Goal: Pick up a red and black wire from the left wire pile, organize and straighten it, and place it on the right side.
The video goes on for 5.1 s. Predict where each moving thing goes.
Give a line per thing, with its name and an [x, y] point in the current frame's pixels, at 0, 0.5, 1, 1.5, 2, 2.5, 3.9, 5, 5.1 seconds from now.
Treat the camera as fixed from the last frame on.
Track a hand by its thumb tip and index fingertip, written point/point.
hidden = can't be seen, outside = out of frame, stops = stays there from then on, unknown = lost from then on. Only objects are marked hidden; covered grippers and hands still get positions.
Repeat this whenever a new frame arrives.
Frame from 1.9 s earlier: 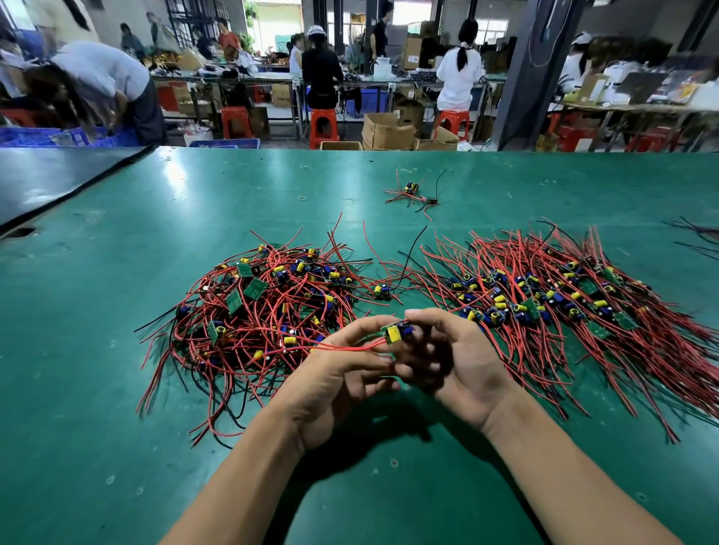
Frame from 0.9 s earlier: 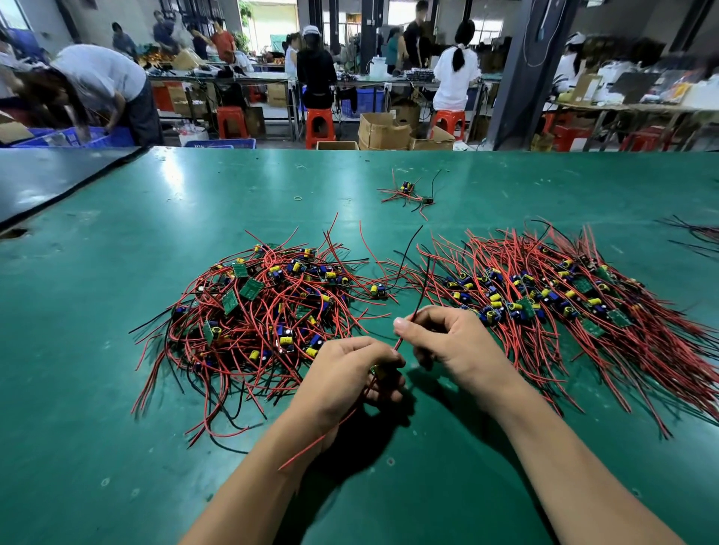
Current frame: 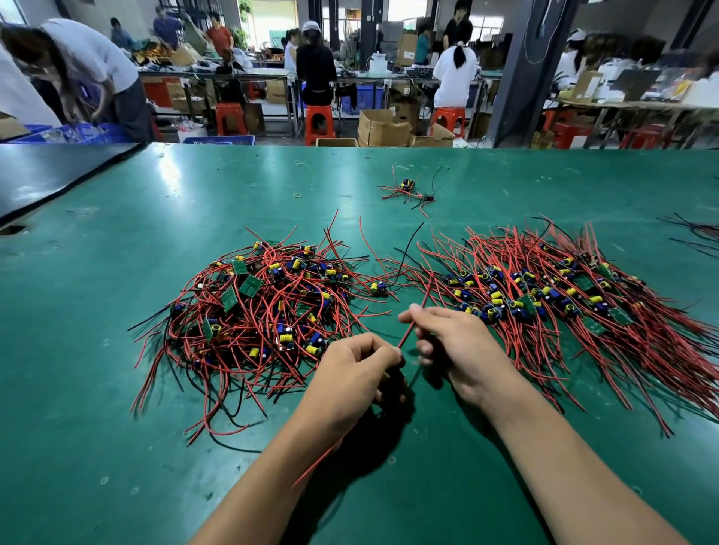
small circuit board with red and black wires: [383, 372] [391, 378] [380, 357] [385, 342] [493, 301] hidden hidden hidden hidden
small circuit board with red and black wires: [379, 288] [379, 288] [379, 288] [379, 288] [379, 288] [379, 288] [383, 342] [396, 365] [390, 369]
left hand: [399, 353]/[402, 366] [405, 360]/[408, 372] [383, 323]/[396, 346] [347, 302]/[386, 314] [355, 307]/[394, 326] [355, 309]/[393, 328] [382, 333]/[389, 336] [397, 352]/[410, 358] [392, 349]/[408, 358]
right hand: [408, 307]/[400, 320] [448, 286]/[442, 300] [453, 275]/[416, 297] [376, 330]/[378, 320] [477, 298]/[489, 276] [394, 319]/[389, 310] [395, 336]/[382, 318] [392, 328]/[389, 330] [387, 339]/[378, 335]

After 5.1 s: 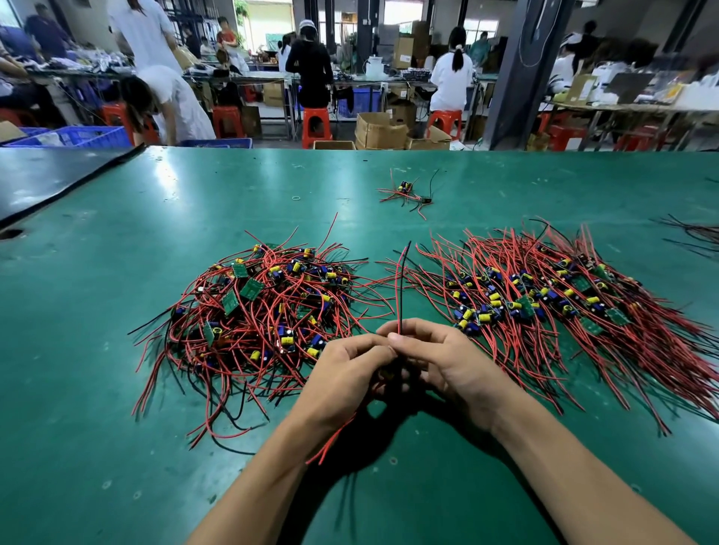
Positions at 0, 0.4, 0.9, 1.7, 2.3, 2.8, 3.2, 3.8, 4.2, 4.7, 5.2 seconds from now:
small circuit board with red and black wires: [390, 371] [381, 366] [385, 372] [379, 361] [384, 374] [392, 377] [362, 338] [404, 314] [397, 357] [395, 365] [396, 384]
left hand: [391, 351]/[408, 360] [389, 345]/[400, 358] [394, 354]/[404, 367] [384, 339]/[395, 350] [395, 352]/[400, 366] [402, 354]/[408, 369] [363, 306]/[374, 321] [394, 339]/[400, 331] [397, 332]/[404, 347] [398, 350]/[407, 355] [404, 367]/[414, 377]
right hand: [386, 341]/[378, 337] [391, 329]/[398, 329] [429, 294]/[438, 304] [422, 300]/[406, 314] [410, 317]/[418, 318] [458, 287]/[448, 299] [381, 352]/[385, 347] [407, 310]/[405, 337] [388, 334]/[394, 347] [388, 336]/[384, 336] [403, 326]/[402, 326]

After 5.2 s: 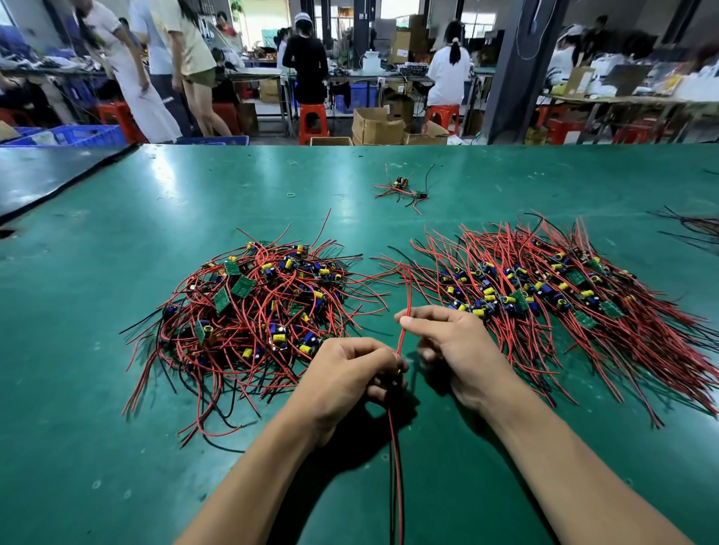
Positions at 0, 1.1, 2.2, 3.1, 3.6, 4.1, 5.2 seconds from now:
small circuit board with red and black wires: [390, 380] [386, 374] [373, 338] hidden hidden hidden hidden
small circuit board with red and black wires: hidden hidden hidden hidden hidden [347, 311] [385, 319]
left hand: [398, 363]/[408, 373] [390, 354]/[402, 368] [363, 316]/[384, 323] [321, 343]/[327, 324] [319, 302]/[291, 280] [397, 331]/[409, 321] [395, 335]/[369, 304]
right hand: [398, 322]/[397, 322] [384, 328]/[383, 339] [369, 348]/[374, 324] [405, 331]/[414, 335] [396, 332]/[402, 317] [390, 346]/[392, 302] [416, 287]/[389, 295]

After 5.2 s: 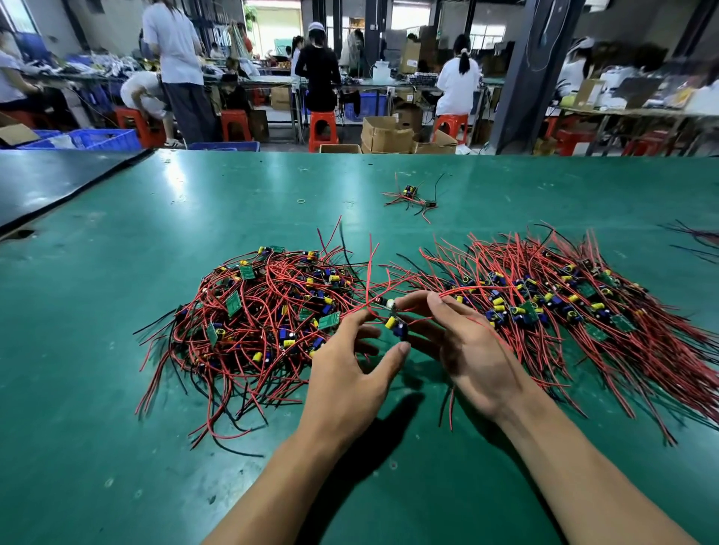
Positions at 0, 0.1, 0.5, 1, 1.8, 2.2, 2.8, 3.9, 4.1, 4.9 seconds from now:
small circuit board with red and black wires: [385, 303] [378, 306] [403, 288] [403, 317] [401, 375] [401, 378] [400, 393] [395, 393] [397, 393] [366, 331]
small circuit board with red and black wires: [395, 327] [388, 327] [360, 331] stops
left hand: [405, 343]/[380, 311] [402, 338]/[375, 311] [346, 314]/[343, 317] [372, 317]/[382, 336] [399, 361]/[412, 357] [401, 354]/[407, 365] [416, 375]/[418, 383] [417, 369]/[421, 384] [420, 369]/[424, 384] [355, 307]/[361, 316]
right hand: [427, 296]/[399, 303] [419, 303]/[391, 311] [436, 299]/[415, 295] [441, 293]/[421, 302] [402, 332]/[400, 346] [394, 341]/[394, 350] [424, 312]/[430, 306] [440, 296]/[434, 315] [454, 290]/[446, 307] [372, 370]/[376, 363]

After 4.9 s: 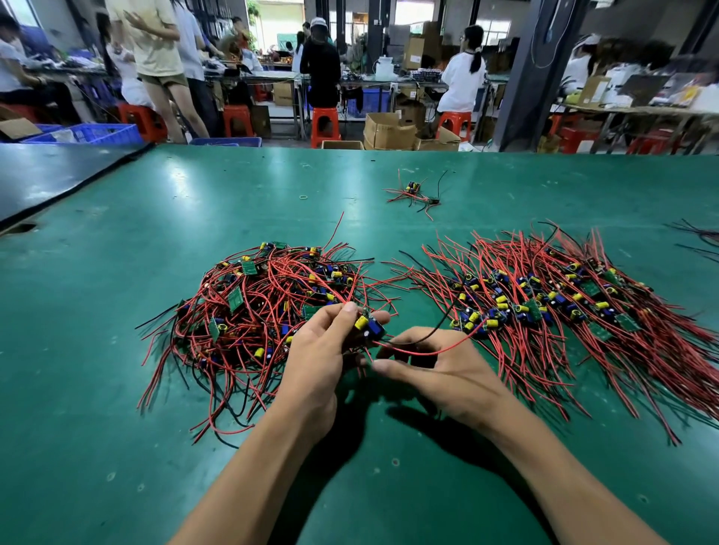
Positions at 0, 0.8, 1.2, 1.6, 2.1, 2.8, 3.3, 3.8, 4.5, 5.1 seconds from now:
small circuit board with red and black wires: [368, 327] [401, 351] [412, 365] [407, 385] [396, 384] [406, 394] [401, 389] [404, 391] [400, 396] [398, 397]
left hand: [358, 303]/[364, 313] [388, 320]/[415, 337] [415, 357]/[407, 350] [416, 361]/[421, 363] [406, 352]/[404, 370] [428, 370]/[426, 381] [412, 359]/[419, 369] [420, 363]/[426, 378] [419, 369]/[421, 385] [418, 370]/[422, 386]
right hand: [374, 367]/[378, 360] [420, 338]/[425, 364] [417, 312]/[415, 330] [401, 336]/[395, 336] [395, 333]/[394, 351] [450, 291]/[445, 310] [405, 333]/[399, 341] [426, 308]/[445, 312] [443, 298]/[457, 314] [457, 287]/[471, 315]

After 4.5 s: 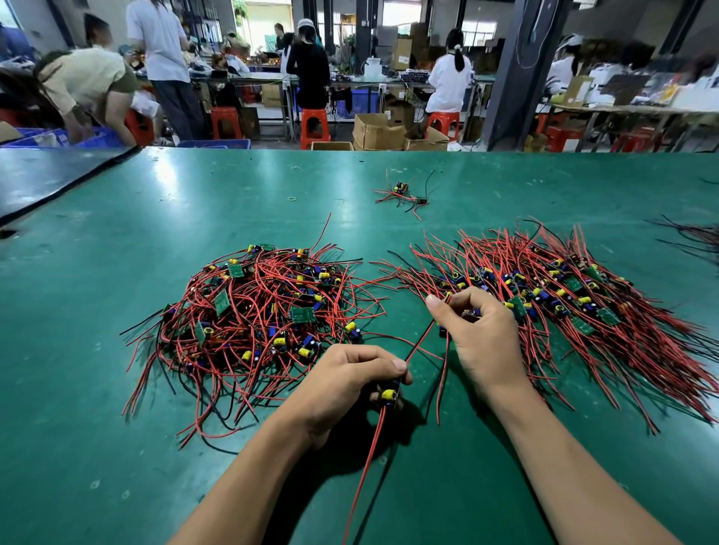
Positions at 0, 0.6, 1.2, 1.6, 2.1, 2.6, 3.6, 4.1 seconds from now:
small circuit board with red and black wires: [389, 394] [387, 396] [386, 397] [395, 370] [396, 332] [458, 316] hidden hidden
small circuit board with red and black wires: [353, 330] [353, 330] [353, 330] [353, 330] [352, 333] [352, 335] [406, 290] [389, 298]
left hand: [406, 368]/[409, 383] [405, 368]/[409, 384] [407, 369]/[412, 386] [379, 324]/[404, 347] [359, 306]/[380, 304] [361, 338]/[363, 323] [348, 332]/[342, 297] [333, 292]/[352, 299]
right hand: [430, 297]/[444, 313] [444, 285]/[458, 313] [451, 283]/[458, 304] [454, 276]/[436, 299] [381, 347]/[382, 323] [428, 311]/[433, 296] [430, 303]/[430, 301] [415, 315]/[412, 311]

